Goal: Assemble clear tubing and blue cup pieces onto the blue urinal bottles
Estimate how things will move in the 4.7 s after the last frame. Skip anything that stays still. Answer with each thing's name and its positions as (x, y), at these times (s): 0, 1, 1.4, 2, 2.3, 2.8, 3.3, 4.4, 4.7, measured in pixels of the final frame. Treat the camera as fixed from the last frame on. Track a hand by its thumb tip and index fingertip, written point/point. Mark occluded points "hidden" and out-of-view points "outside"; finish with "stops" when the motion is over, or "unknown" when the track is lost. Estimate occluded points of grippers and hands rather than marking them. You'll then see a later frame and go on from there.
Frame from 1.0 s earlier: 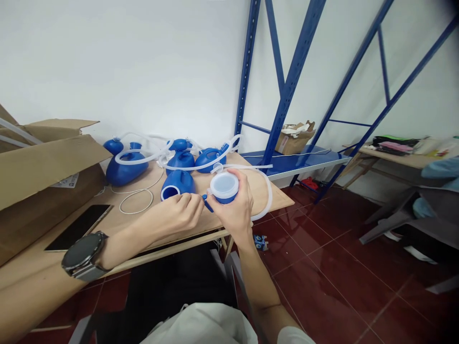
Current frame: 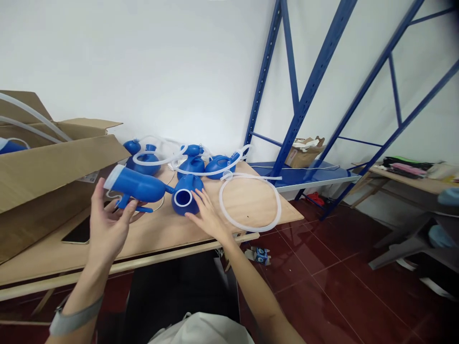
blue cup piece with white lid: (136, 185) (140, 205) (153, 212) (163, 213) (158, 211) (161, 217) (158, 217) (165, 233) (171, 235)
clear corrugated tube with connector: (278, 204) (278, 204) (232, 226) (233, 240) (237, 245) (237, 244) (224, 269) (210, 294) (212, 294)
left hand: (142, 199)/(104, 179) (146, 217)/(119, 197) (158, 222)/(135, 208) (169, 219)/(149, 212) (165, 217)/(143, 209) (168, 221)/(148, 212) (167, 222)/(144, 214) (172, 246)/(147, 228) (174, 248)/(155, 233)
right hand: (185, 214)/(188, 190) (221, 166)/(220, 166) (257, 178)/(263, 176) (235, 168)/(239, 165) (201, 193)/(200, 189) (199, 200)/(198, 194) (195, 204)/(195, 198) (194, 214)/(197, 213) (193, 216)/(195, 215)

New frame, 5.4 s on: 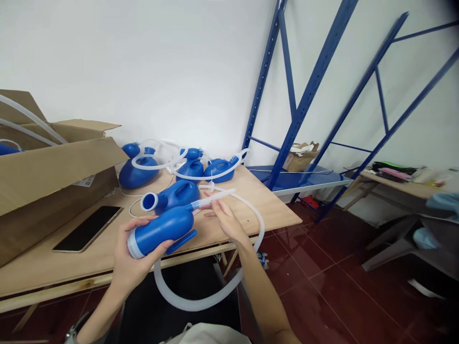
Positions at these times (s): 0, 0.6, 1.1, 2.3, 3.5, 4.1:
blue cup piece with white lid: (163, 229) (168, 229) (170, 232) (142, 216) (223, 211) (217, 204)
clear corrugated tube with connector: (204, 304) (204, 301) (205, 303) (197, 289) (246, 190) (243, 178)
left hand: (168, 236)/(145, 223) (170, 236)/(150, 224) (174, 242)/(154, 229) (143, 217)/(122, 214) (219, 219)/(215, 202) (212, 209)/(210, 201)
right hand: (212, 200)/(200, 203) (200, 209)/(196, 218) (198, 211)/(199, 224) (193, 283)/(182, 262) (213, 189)/(212, 191) (206, 182)/(208, 182)

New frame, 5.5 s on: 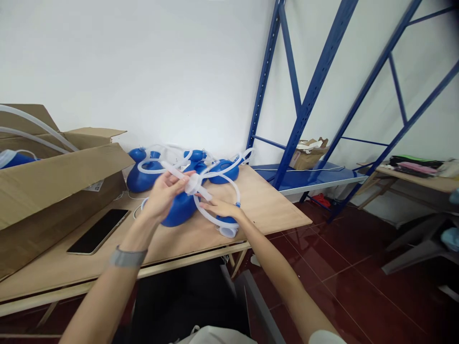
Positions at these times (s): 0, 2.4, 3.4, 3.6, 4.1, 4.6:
clear corrugated tube with connector: (204, 194) hidden (192, 177) (195, 177) (196, 177) (202, 176)
blue urinal bottle: (179, 209) (191, 207) (199, 205) stops
right hand: (198, 205)/(193, 194) (197, 200)/(198, 189) (204, 188)/(206, 192) (204, 187)/(208, 192) (204, 186)/(208, 182) (179, 192)/(183, 189)

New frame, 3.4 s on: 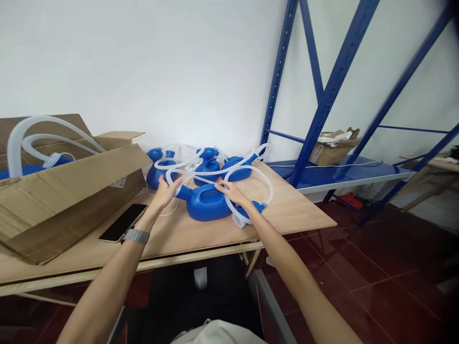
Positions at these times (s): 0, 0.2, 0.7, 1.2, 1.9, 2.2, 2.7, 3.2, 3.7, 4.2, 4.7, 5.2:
clear corrugated tube with connector: (203, 175) (207, 175) (207, 175) (213, 174) (212, 175) (212, 174) (213, 176) (213, 175) (213, 176) (216, 175) (226, 187) (223, 207)
blue urinal bottle: (209, 203) (209, 203) (209, 202) (209, 203) (208, 204) (208, 204) (208, 204) (208, 204) (208, 205) (208, 205) (208, 204) (202, 215)
left hand: (182, 178)/(166, 172) (188, 176)/(183, 174) (191, 187)/(188, 189) (190, 187)/(186, 185) (187, 185)/(185, 181) (188, 185)/(187, 178) (187, 186)/(185, 187) (193, 184)/(185, 187) (189, 186)/(187, 189) (188, 186)/(185, 189) (186, 184)/(173, 178) (181, 190)/(166, 183)
right hand: (215, 186)/(218, 190) (215, 185)/(219, 190) (215, 184)/(220, 180) (191, 190)/(195, 186) (192, 190)/(206, 192) (192, 191)/(205, 193) (192, 190)/(205, 192) (192, 191)/(206, 192) (192, 193)/(207, 191) (192, 192)/(205, 189) (212, 172)/(212, 168) (252, 232)/(247, 224)

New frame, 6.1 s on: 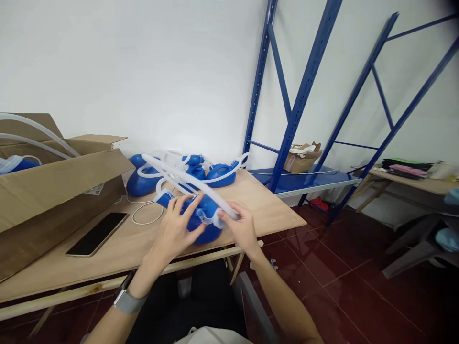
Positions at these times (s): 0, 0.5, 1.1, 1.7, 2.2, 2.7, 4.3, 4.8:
blue cup piece with white lid: (209, 209) (191, 213) (175, 203) (215, 199) (242, 175) (243, 163) (238, 163) (238, 163)
clear corrugated tube with connector: (197, 183) (171, 200) (194, 193) (217, 202) (249, 185) (263, 166) (259, 193) (259, 193)
blue urinal bottle: (198, 227) (198, 227) (194, 227) (222, 236) (243, 198) (240, 182) (236, 181) (236, 181)
blue urinal bottle: (195, 174) (195, 174) (195, 174) (195, 174) (195, 174) (195, 174) (191, 182) (201, 199)
blue cup piece: (194, 161) (194, 161) (194, 161) (194, 161) (194, 161) (194, 161) (194, 162) (201, 175)
clear corrugated tube with connector: hidden hidden hidden (174, 172) (174, 172) (174, 172) (193, 190) (207, 204)
left hand: (200, 218)/(200, 195) (190, 222)/(192, 203) (176, 206)/(156, 198) (197, 220)/(185, 199) (193, 236)/(191, 225) (194, 237)/(192, 226) unknown
right hand: (218, 210)/(218, 206) (203, 217)/(197, 201) (196, 224)/(199, 206) (219, 230)/(228, 213) (241, 192)/(249, 185) (238, 172)/(247, 172) (204, 194)/(204, 193) (223, 209)/(230, 209)

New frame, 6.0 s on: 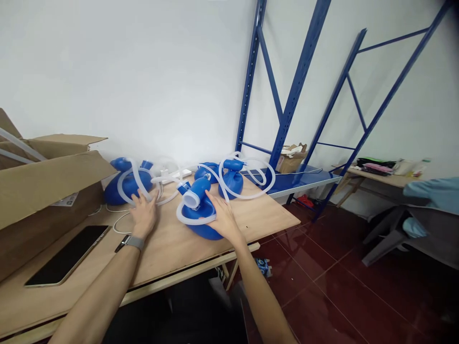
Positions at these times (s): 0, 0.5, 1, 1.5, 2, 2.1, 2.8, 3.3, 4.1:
blue urinal bottle: (204, 218) (204, 216) (208, 212) (219, 201) stops
blue cup piece: (197, 192) (195, 189) (174, 193) (162, 204) (186, 219) (188, 219) (203, 208) stops
clear corrugated tube with connector: (195, 222) (197, 220) (199, 219) (196, 243) (208, 252) (206, 255) (202, 252) (208, 249) (215, 243)
translucent white lid with ring: (191, 200) (187, 196) (158, 204) (148, 211) (176, 229) (171, 228) (145, 216) (177, 229) (162, 249)
clear coiled tube: (134, 199) (155, 202) stops
left hand: (154, 203)/(158, 191) (194, 202)/(185, 183) (169, 207)/(155, 191) (161, 210)/(147, 201) (181, 233)/(175, 213) (178, 233)/(173, 214) (147, 213)/(149, 201) (187, 227)/(189, 217) (196, 231)/(197, 234)
right hand: (202, 217)/(205, 190) (196, 215)/(202, 191) (199, 210)/(206, 188) (201, 248)/(197, 201) (185, 232)/(183, 207) (189, 225)/(189, 204) (194, 217)/(202, 199) (194, 217)/(200, 199) (203, 211)/(194, 202)

